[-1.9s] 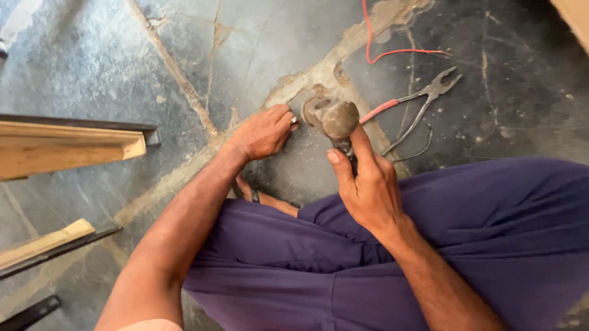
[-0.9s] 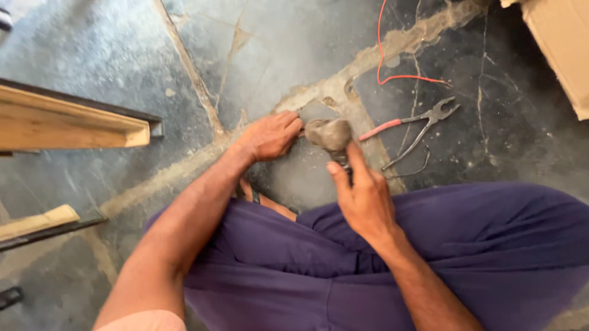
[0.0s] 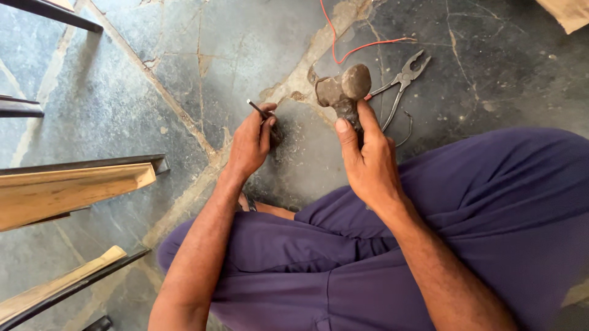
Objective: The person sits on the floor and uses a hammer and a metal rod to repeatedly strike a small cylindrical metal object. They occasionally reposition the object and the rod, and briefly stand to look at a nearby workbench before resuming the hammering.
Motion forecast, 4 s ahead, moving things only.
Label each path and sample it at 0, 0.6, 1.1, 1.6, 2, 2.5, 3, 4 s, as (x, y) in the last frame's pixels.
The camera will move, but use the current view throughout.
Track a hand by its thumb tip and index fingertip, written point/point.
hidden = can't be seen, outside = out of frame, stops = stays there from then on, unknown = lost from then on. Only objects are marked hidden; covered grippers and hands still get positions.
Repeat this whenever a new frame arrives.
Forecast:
metal hammer: (345, 92) (342, 94) (322, 107) (305, 108) (283, 143) (368, 99) (298, 124) (323, 114)
thin metal rod: (258, 109) (269, 114) (280, 122) (292, 123) (283, 120) (272, 115) (279, 136) (268, 120)
left hand: (270, 119)/(271, 106) (279, 122)/(278, 120) (285, 128)/(280, 127) (291, 130)/(287, 125) (283, 140)/(284, 125) (280, 130)/(276, 127) (281, 139)/(278, 134) (274, 132)/(270, 124)
right hand: (341, 122)/(355, 96) (339, 122)/(354, 94) (323, 139)/(339, 104) (310, 143)/(324, 120) (292, 166)/(302, 135) (360, 134)/(377, 102) (302, 156)/(318, 117) (322, 142)/(338, 105)

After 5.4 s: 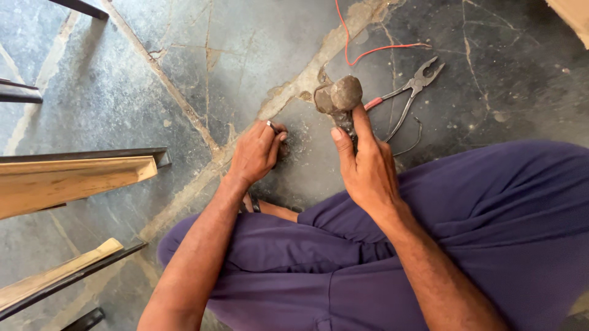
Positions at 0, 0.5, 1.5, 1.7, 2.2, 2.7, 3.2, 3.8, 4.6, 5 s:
metal hammer: (339, 101) (336, 100) (300, 125) (370, 109) (339, 113) (324, 116) (301, 124) (310, 118) (335, 103) (292, 139)
thin metal rod: (271, 125) (271, 121) (296, 136) (298, 135) (270, 127) (278, 133) (287, 134) (281, 130) (272, 128) (268, 127)
left hand: (284, 134)/(282, 132) (284, 134)/(284, 131) (295, 142)/(291, 139) (296, 145)/(291, 142) (282, 137)/(280, 134) (284, 143)/(281, 139) (289, 142)/(282, 140) (283, 144)/(277, 139) (281, 139)/(277, 137) (281, 146)/(278, 139)
right hand: (336, 128)/(357, 92) (334, 130)/(353, 96) (309, 160)/(320, 126) (336, 157)/(349, 145) (340, 142)/(357, 103) (326, 149)/(343, 114) (309, 155)/(321, 123) (317, 155)/(328, 116) (336, 137)/(350, 107) (297, 166)/(307, 124)

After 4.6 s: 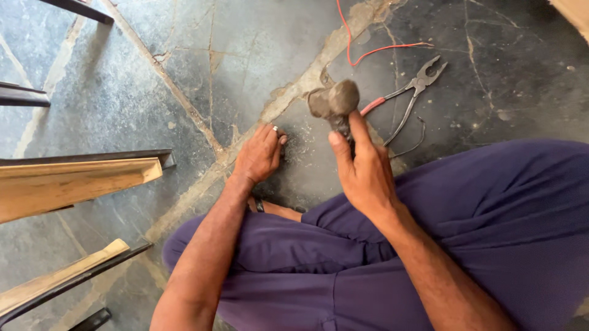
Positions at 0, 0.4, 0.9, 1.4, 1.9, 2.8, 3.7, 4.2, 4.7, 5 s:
metal hammer: (334, 104) (290, 140) (282, 138) (341, 113) (316, 123) (268, 156) (341, 99) (338, 102) (307, 123) (318, 91)
thin metal rod: (275, 130) (271, 128) (266, 126) (261, 124) (276, 132) hidden (261, 121) (261, 123) (274, 124) (279, 125)
left hand: (284, 140)/(281, 138) (284, 147)/(281, 140) (283, 145)/(277, 142) (272, 133)/(270, 130) (281, 140)/(275, 138) (271, 149)/(276, 131) (270, 130)/(265, 131) (271, 132)/(269, 130) (277, 138)/(277, 132) (280, 141)/(277, 134)
right hand: (336, 136)/(350, 107) (298, 165)/(307, 124) (294, 163)/(306, 123) (341, 143)/(356, 109) (320, 153)/(334, 119) (277, 169)/(284, 130) (341, 128)/(357, 100) (339, 130)/(353, 102) (314, 149)/(327, 117) (320, 149)/(331, 139)

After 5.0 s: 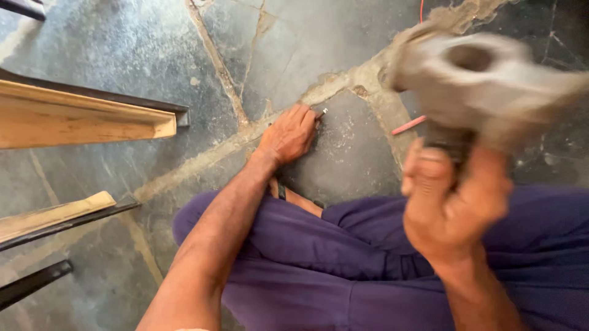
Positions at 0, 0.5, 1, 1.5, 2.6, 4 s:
metal hammer: (474, 97) (397, 115) (379, 131) (373, 124) stops
thin metal rod: (322, 113) (311, 106) (335, 140) (363, 178) (373, 162) (374, 162)
cylindrical metal rotor: hidden hidden hidden hidden (356, 121) (346, 117)
left hand: (316, 129)/(314, 122) (309, 122)/(306, 115) (326, 151)/(330, 144) (342, 157)/(332, 133) (370, 150)/(355, 98) (362, 135)/(336, 93)
right hand: (420, 154)/(426, 146) (389, 139)/(417, 105) (376, 152)/(402, 112) (378, 170)/(380, 155) (372, 172)/(385, 169) (376, 172)/(388, 166)

